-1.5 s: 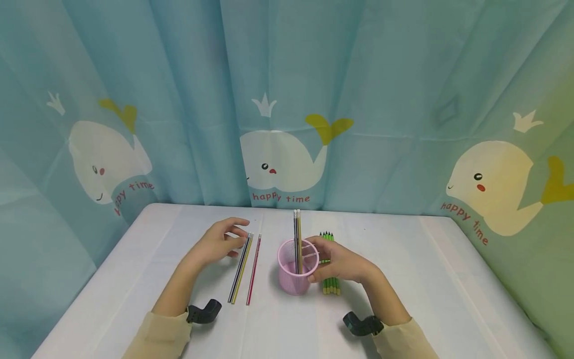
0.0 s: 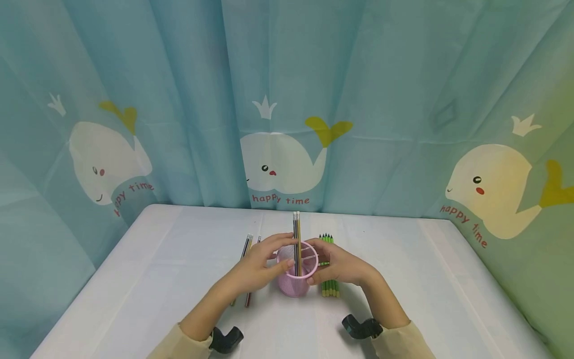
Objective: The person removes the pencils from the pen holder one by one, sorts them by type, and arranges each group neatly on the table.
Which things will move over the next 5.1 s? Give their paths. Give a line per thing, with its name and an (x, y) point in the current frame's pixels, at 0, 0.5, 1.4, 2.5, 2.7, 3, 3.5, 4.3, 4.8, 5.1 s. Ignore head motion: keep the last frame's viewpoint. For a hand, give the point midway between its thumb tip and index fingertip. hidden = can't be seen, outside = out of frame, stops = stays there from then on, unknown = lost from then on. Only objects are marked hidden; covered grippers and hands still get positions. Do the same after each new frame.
dark blue striped pencil: (295, 245) (295, 245) (290, 241) (281, 231) (279, 229) (272, 222) (259, 221) (240, 226) (231, 236) (230, 246)
left hand: (296, 253) (298, 253) (293, 248) (285, 234) (281, 231) (271, 223) (260, 220) (241, 209) (235, 215) (235, 223)

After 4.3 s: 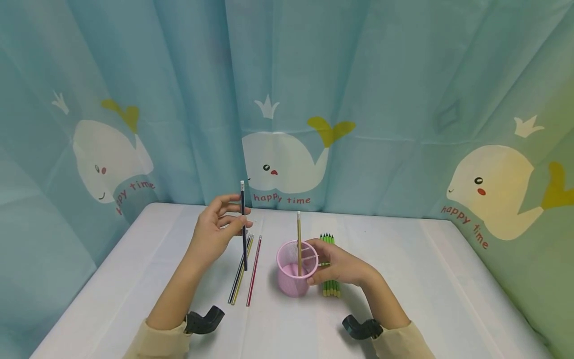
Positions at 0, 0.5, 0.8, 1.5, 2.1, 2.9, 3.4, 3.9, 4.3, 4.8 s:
dark blue striped pencil: (244, 225) (233, 236) (232, 246) (230, 258) (230, 264) (236, 275) stops
left hand: (243, 208) (237, 214) (237, 223) (236, 235) (237, 244) (238, 247) (242, 238) (260, 229) (283, 241) (298, 252)

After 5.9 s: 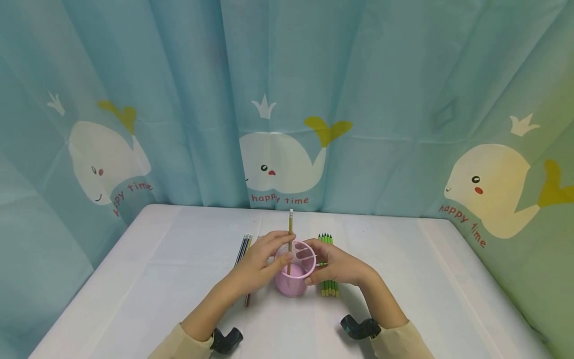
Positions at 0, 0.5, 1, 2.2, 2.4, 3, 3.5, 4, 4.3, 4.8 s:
yellow striped pencil: (290, 242) (287, 238) (281, 231) (261, 218) (257, 217) (245, 219) (239, 220) (223, 221) (222, 233) (223, 252)
left hand: (294, 248) (292, 242) (285, 233) (262, 217) (258, 215) (247, 214) (239, 211) (223, 204) (224, 214) (229, 230)

